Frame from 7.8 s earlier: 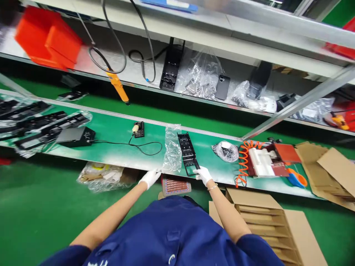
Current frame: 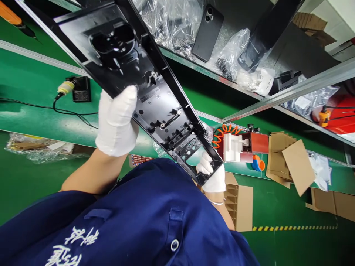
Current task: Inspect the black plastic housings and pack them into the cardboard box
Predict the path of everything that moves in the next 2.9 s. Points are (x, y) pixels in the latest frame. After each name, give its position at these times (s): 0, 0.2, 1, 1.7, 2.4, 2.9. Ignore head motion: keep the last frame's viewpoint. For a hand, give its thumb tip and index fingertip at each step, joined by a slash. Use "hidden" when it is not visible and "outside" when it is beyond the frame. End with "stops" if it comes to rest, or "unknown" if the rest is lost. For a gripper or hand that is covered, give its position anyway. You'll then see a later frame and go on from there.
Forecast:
long black plastic housing: (149, 100) (149, 99) (150, 116) (160, 124) (170, 133) (169, 134)
small black plastic insert: hidden hidden hidden (196, 131) (172, 79) (171, 80)
left hand: (140, 88)/(139, 69) (137, 91)/(137, 85) unknown

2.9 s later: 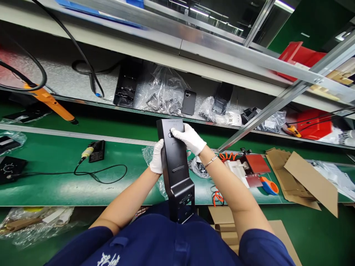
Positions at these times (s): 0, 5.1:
long black plastic housing: (177, 170) (262, 189)
left hand: (164, 138)/(176, 136) (218, 202)/(212, 195)

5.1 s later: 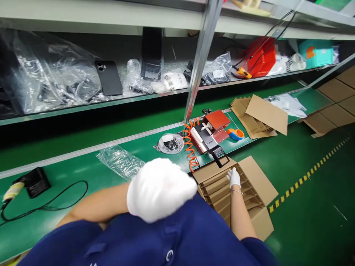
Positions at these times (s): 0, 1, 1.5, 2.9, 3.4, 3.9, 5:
long black plastic housing: (210, 143) (229, 154) (230, 150) (100, 111) (79, 133) (102, 143) (140, 140)

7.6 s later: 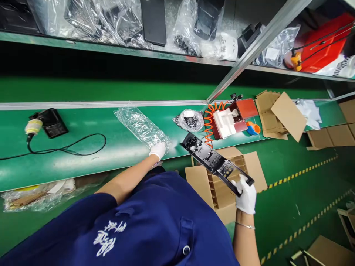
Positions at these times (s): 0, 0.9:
long black plastic housing: (215, 163) (201, 165)
clear plastic sleeve bag: (142, 128) (150, 128)
left hand: (170, 149)/(167, 146) (171, 141)/(169, 144)
right hand: (238, 177)/(239, 179) (221, 174)/(220, 173)

